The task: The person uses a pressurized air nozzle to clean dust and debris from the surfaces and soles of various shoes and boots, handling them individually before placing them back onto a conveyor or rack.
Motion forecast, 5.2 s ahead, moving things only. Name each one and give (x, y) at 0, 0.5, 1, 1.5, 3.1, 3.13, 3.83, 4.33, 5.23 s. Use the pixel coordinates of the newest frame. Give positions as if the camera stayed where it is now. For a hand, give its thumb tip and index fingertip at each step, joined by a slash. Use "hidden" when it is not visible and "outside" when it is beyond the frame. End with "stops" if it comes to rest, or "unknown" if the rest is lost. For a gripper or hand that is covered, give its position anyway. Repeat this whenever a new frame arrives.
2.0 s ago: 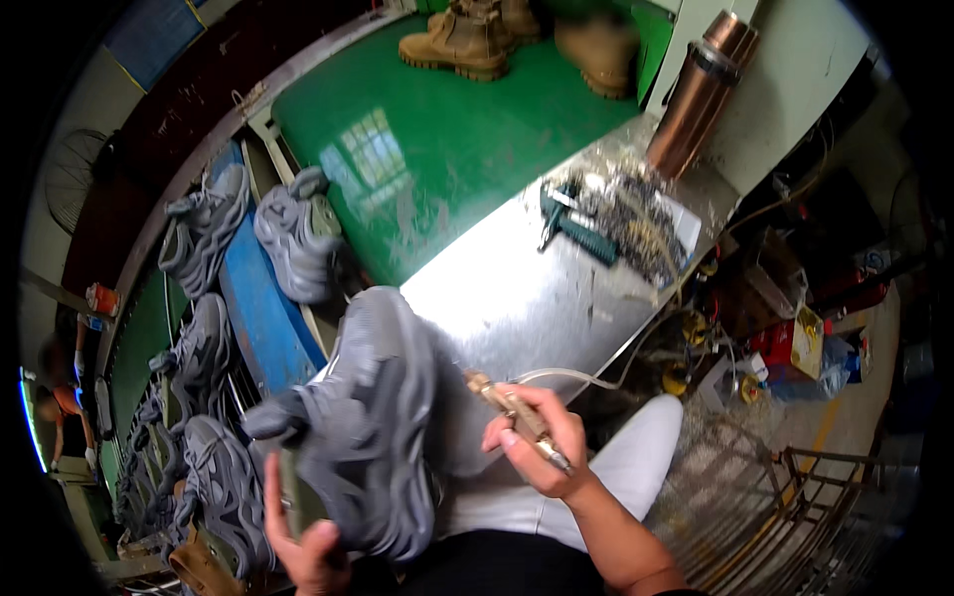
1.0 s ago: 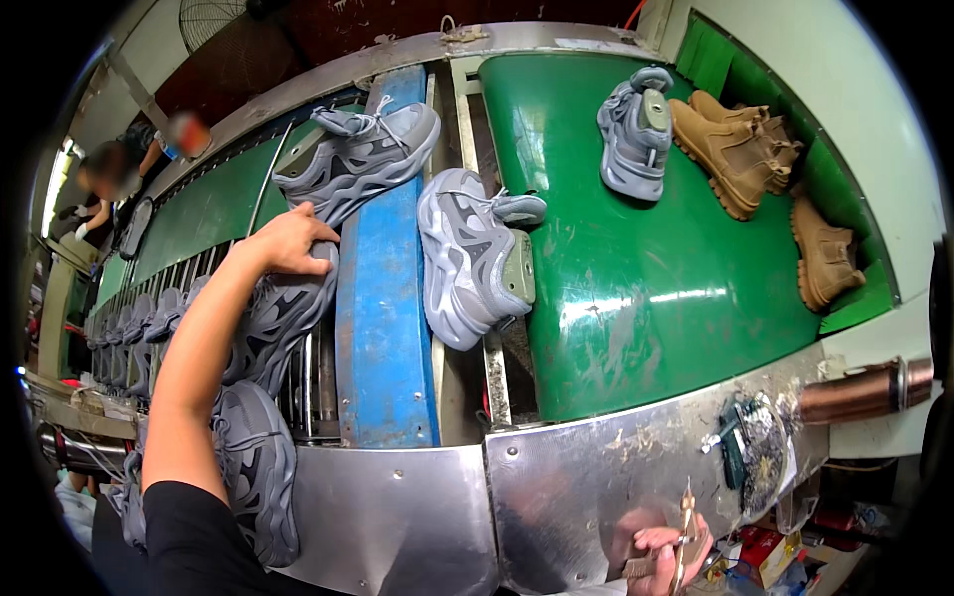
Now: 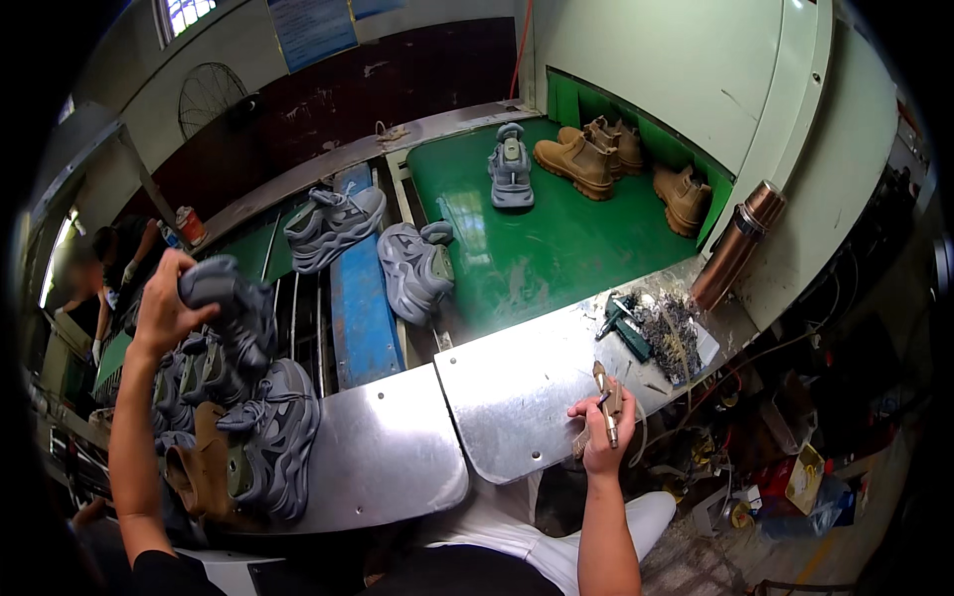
brass nozzle gun with hose: (607, 405) (625, 450) (580, 363) (573, 356) (535, 450) (532, 446) (497, 462) (496, 475) (522, 541)
gray chunky sneaker: (234, 313) (459, 353) (477, 327) (475, 309) (424, 384) (424, 384) (425, 425) (435, 416) (446, 415)
left hand: (210, 309)/(188, 270) (422, 315)/(421, 245) (493, 320)/(500, 261) (485, 287)/(497, 249) (335, 329)/(354, 332) (331, 336)/(350, 340) (353, 472)/(372, 483) (391, 479)/(418, 497) (436, 488)/(474, 518)
right hand: (593, 407)/(607, 382) (610, 463)/(624, 420) (561, 391)/(562, 327) (559, 371)/(564, 329) (523, 455)/(529, 430) (519, 451)/(526, 425) (483, 463)/(500, 434) (481, 476)/(496, 447) (508, 547)/(515, 517)

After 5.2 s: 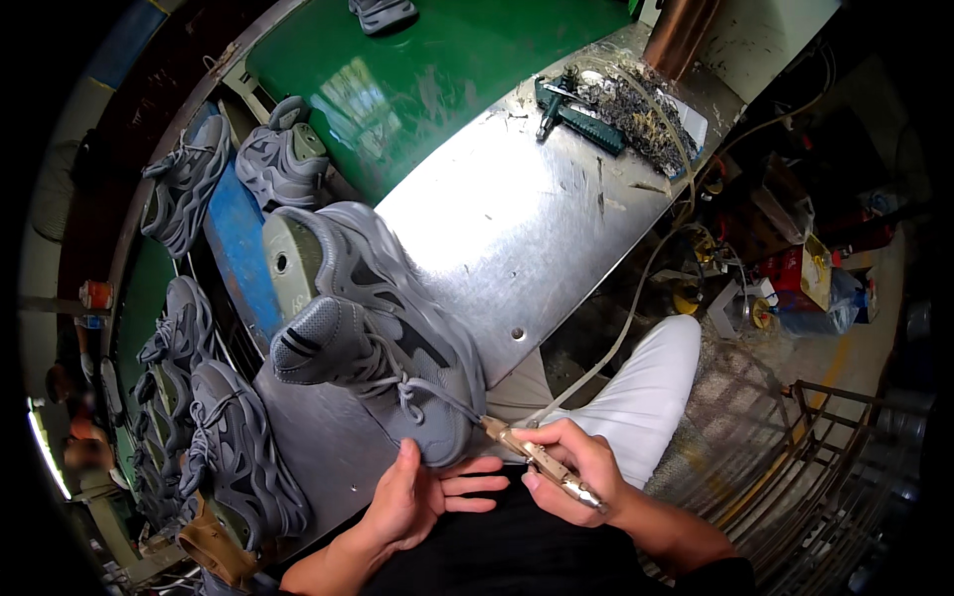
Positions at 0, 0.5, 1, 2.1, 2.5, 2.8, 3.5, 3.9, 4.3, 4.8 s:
brass nozzle gun with hose: (543, 462) (583, 423) (562, 362) (582, 238) (630, 242) (613, 220) (595, 210) (655, 299) (475, 280) (522, 255)
gray chunky sneaker: (376, 331) (385, 353) (382, 345) (283, 101) (336, 17) stops
gray chunky sneaker: (179, 331) (179, 331) (179, 331) (179, 331) (179, 331) (193, 317) hidden (117, 356) (208, 299) (186, 183)
left hand: (407, 435)/(476, 439) (482, 362)/(557, 383) (398, 565)/(337, 476) (236, 108)/(248, 99) (251, 72)/(252, 68) (188, 272)/(192, 276) (65, 260)/(44, 274) (187, 246)/(154, 157) (308, 220)/(276, 87) (251, 132)/(282, 77)
right hand: (528, 475)/(520, 433) (556, 437)/(562, 382) (550, 373)/(549, 328) (572, 254)/(578, 210) (620, 254)/(617, 219) (603, 224)/(612, 182) (584, 222)/(571, 210) (640, 322)/(644, 249) (487, 340)/(433, 176) (503, 289)/(501, 208)

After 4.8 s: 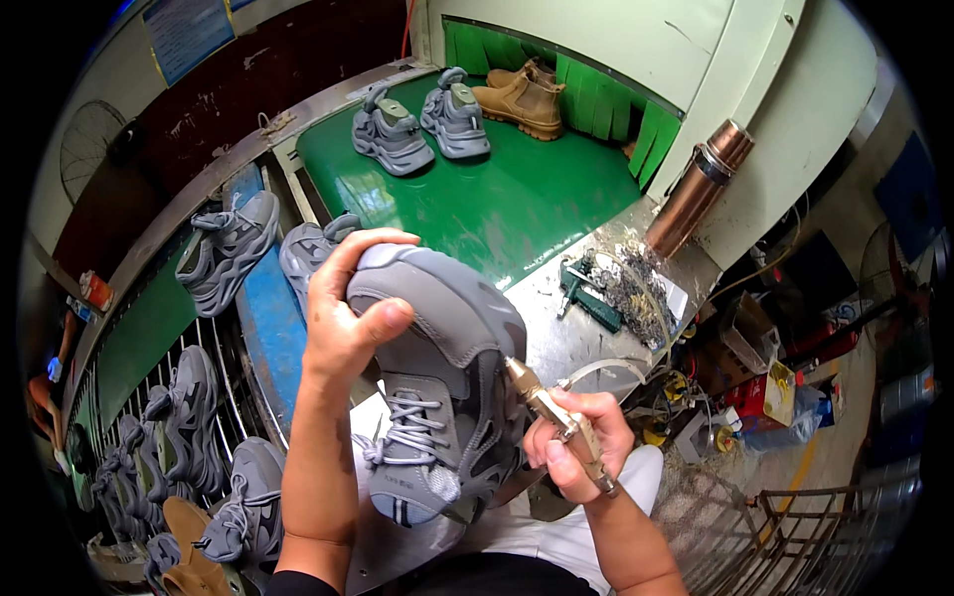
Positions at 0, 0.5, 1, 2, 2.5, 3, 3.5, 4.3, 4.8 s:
brass nozzle gun with hose: (562, 423) (531, 460) (532, 471) (499, 471) (492, 487) (501, 507) (527, 539) (564, 517) (549, 515)
gray chunky sneaker: (440, 384) (434, 375) (426, 378) (360, 453) (384, 462) (393, 445) stops
left hand: (414, 315)/(405, 242) (377, 285)/(380, 235) (347, 267)/(359, 242) (275, 498)/(287, 497) (360, 540)/(389, 539) (384, 527)/(426, 525) (401, 528)/(453, 533) (453, 516)/(503, 529) (472, 458)/(535, 473)
right hand: (545, 442)/(554, 393) (516, 473)/(524, 437) (520, 484)/(523, 449) (483, 482)/(485, 448) (477, 495)/(481, 459) (489, 517)/(480, 487) (518, 550)/(509, 520) (553, 528)/(539, 504) (537, 524)/(541, 487)

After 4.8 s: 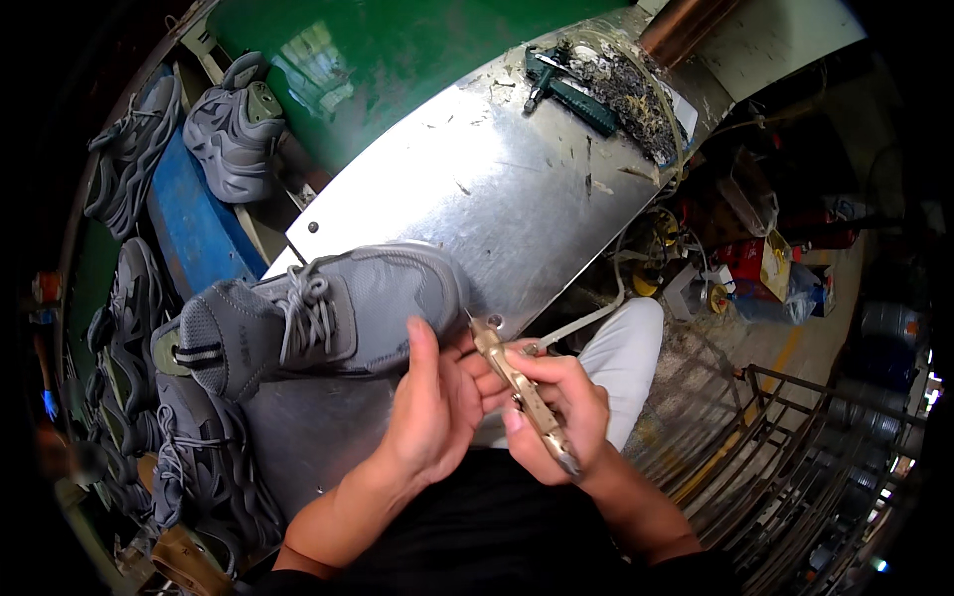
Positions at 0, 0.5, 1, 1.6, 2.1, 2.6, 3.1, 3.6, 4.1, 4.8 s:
brass nozzle gun with hose: (525, 396) (512, 312) (489, 316) (519, 328) (592, 201) (625, 244) (582, 194) (619, 256) (739, 319) (578, 217)
gray chunky sneaker: (316, 320) (298, 295) (308, 322) (321, 327) (468, 36) outside stops
gray chunky sneaker: (131, 316) (131, 316) (131, 316) (131, 316) (131, 316) (131, 316) (105, 287) hidden (389, 248) (347, 137)
left hand: (409, 316)/(503, 331) (137, 476)/(106, 362) (240, 431)/(193, 389) (248, 439)/(199, 393) (390, 9)/(363, 2) (158, 214)/(148, 224) (103, 251)/(90, 245) unknown
right hand: (509, 409)/(511, 355) (498, 332)/(490, 276) (482, 335)/(477, 278) (513, 341)/(502, 293) (589, 219)/(585, 177) (629, 242)/(602, 227) (571, 205)/(578, 166) (607, 266)/(609, 217) (694, 393)/(724, 242) (554, 254)/(555, 163)

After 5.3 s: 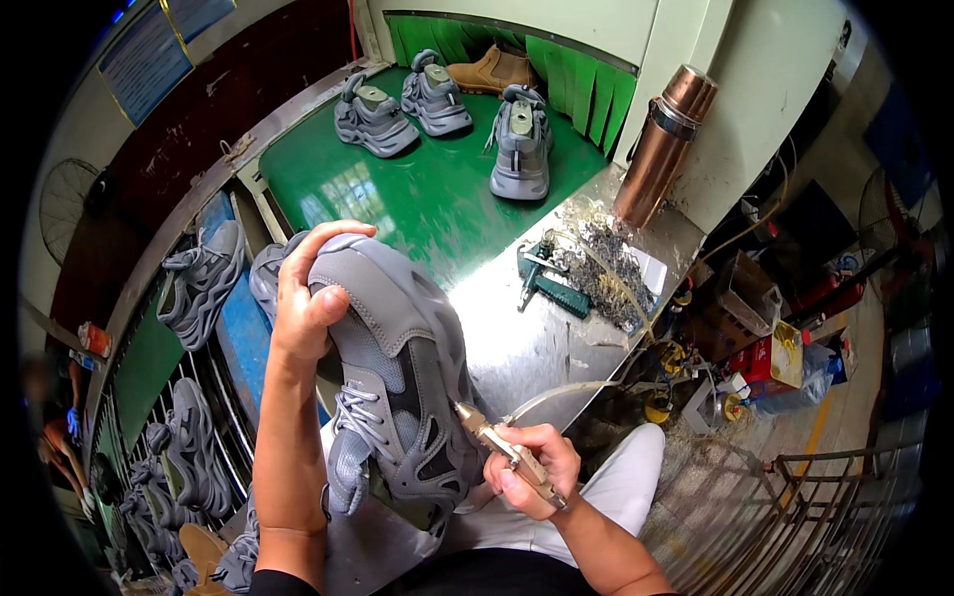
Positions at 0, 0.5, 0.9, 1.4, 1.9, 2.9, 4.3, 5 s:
brass nozzle gun with hose: (511, 454) (516, 489) (501, 480) (476, 494) (481, 509) (502, 535) (544, 534) (577, 382)
gray chunky sneaker: (391, 387) (393, 400) (344, 430) (346, 483) (383, 478) (389, 461) (400, 485) (400, 466)
left hand: (341, 299)/(365, 234) (303, 284)/(321, 238) (215, 376)/(236, 364) (283, 550)/(295, 543) (360, 563)/(387, 557) (387, 548)/(432, 542) (480, 478)/(548, 491) (362, 557)/(317, 498)
right hand: (502, 467)/(498, 430) (506, 502)/(504, 468) (493, 495)/(489, 462) (465, 505)/(464, 468) (467, 517)/(471, 480) (491, 544)/(487, 513) (533, 544)/(540, 517) (569, 395)/(570, 359)

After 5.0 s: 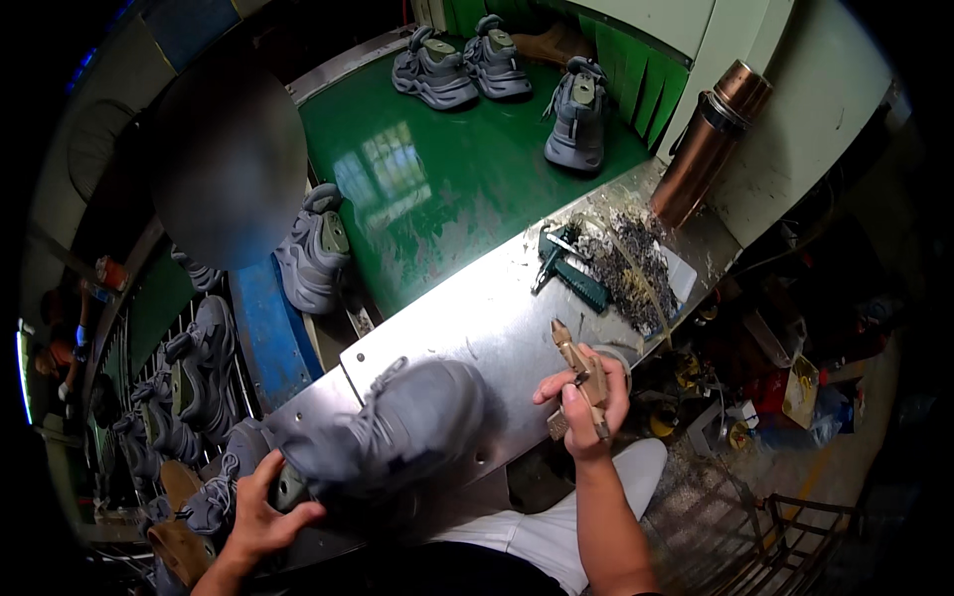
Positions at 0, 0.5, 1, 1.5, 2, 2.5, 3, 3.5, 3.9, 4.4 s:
brass nozzle gun with hose: (581, 378) (596, 373) (621, 367) (605, 364) (601, 418) (524, 498) (523, 413) (514, 453) (514, 483) (515, 485)
gray chunky sneaker: (385, 432) (535, 117) (528, 124) stops
gray chunky sneaker: (203, 365) (203, 365) (218, 363) (188, 350) hidden (364, 432) (359, 387) (346, 387) (355, 412) (387, 411)
left hand: (325, 517)/(295, 450) (538, 120)/(525, 109) (224, 303)/(218, 321) (221, 278)/(192, 277) (132, 306)/(147, 246) (368, 381)/(372, 246) (359, 303)/(381, 210) (329, 280)/(374, 203) (314, 262)/(348, 199) (248, 301)/(278, 286)
right hand: (570, 391)/(579, 352) (590, 380)/(605, 342) (606, 370)/(627, 330) (588, 360)/(603, 325) (590, 427)/(603, 382) (506, 525)/(514, 444) (501, 436)/(514, 366) (496, 466)/(503, 426) (497, 494)/(505, 457) (504, 497)/(506, 463)

